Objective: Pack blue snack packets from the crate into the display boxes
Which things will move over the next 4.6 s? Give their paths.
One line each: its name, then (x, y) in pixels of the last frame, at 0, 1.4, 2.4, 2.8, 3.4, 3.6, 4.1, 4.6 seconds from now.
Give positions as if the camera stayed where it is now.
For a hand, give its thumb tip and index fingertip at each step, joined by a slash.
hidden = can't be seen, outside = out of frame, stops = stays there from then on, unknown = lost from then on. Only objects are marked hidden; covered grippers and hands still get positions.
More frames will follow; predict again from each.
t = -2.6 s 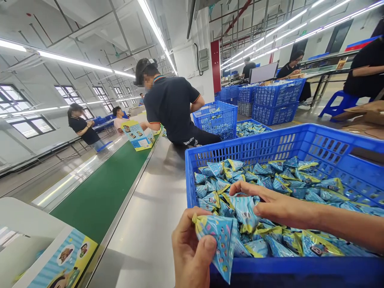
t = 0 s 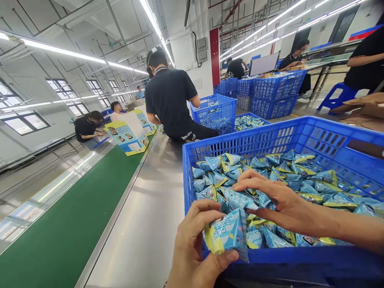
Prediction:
blue pyramid snack packet: (228, 234) (223, 222) stops
blue pyramid snack packet: (240, 200) (216, 203) stops
blue pyramid snack packet: hidden hidden (248, 185) (254, 194) (260, 196) (266, 201) (264, 198) (262, 195)
left hand: (240, 256)/(227, 218) (230, 240)/(227, 214) (223, 237)/(224, 216) stops
right hand: (244, 207)/(234, 193) (253, 210)/(245, 205) (241, 182)/(243, 179) (239, 193)/(251, 197) (239, 191)/(248, 201) (244, 197)/(242, 201) (272, 223)/(272, 228) (242, 186)/(248, 191)

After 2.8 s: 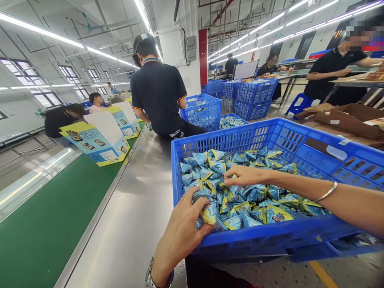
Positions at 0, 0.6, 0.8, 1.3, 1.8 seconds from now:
blue pyramid snack packet: (235, 186) (240, 187) (245, 191) (244, 188) (242, 185)
right hand: (223, 185)/(233, 188) (223, 183)/(230, 192) (227, 189)/(225, 193) (250, 209)/(249, 214) (226, 179)/(230, 183)

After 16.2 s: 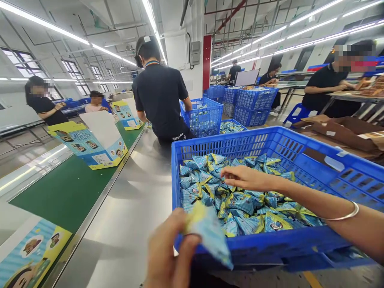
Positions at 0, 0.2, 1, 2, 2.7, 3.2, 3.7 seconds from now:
blue pyramid snack packet: (208, 232) (91, 280) (176, 227) (219, 230) (221, 224) (221, 221) (217, 225)
blue pyramid snack packet: hidden hidden (227, 189) (206, 207) (210, 204) (210, 203) (206, 206)
left hand: (183, 231)/(183, 220) (94, 264)/(115, 262) (162, 220)/(163, 239) (206, 212)/(211, 222) (210, 211)/(214, 218) (213, 212)/(215, 216) (206, 210)/(211, 220)
right hand: (223, 183)/(223, 182) (242, 202)/(245, 194) (227, 179)/(244, 183) (218, 174)/(211, 168) unknown

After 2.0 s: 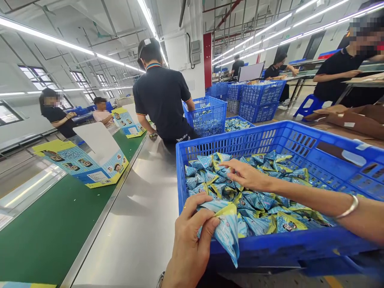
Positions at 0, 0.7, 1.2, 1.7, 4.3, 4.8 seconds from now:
blue pyramid snack packet: (227, 231) (229, 225) (229, 222) (226, 226) hidden hidden
blue pyramid snack packet: hidden hidden hidden hidden (217, 198) (178, 216)
blue pyramid snack packet: hidden hidden hidden hidden (236, 203) (232, 187)
left hand: (213, 213)/(219, 224) (217, 211)/(222, 219) (220, 212)/(223, 216) (213, 211)/(218, 221) (207, 196)/(209, 201) (168, 203)/(166, 213)

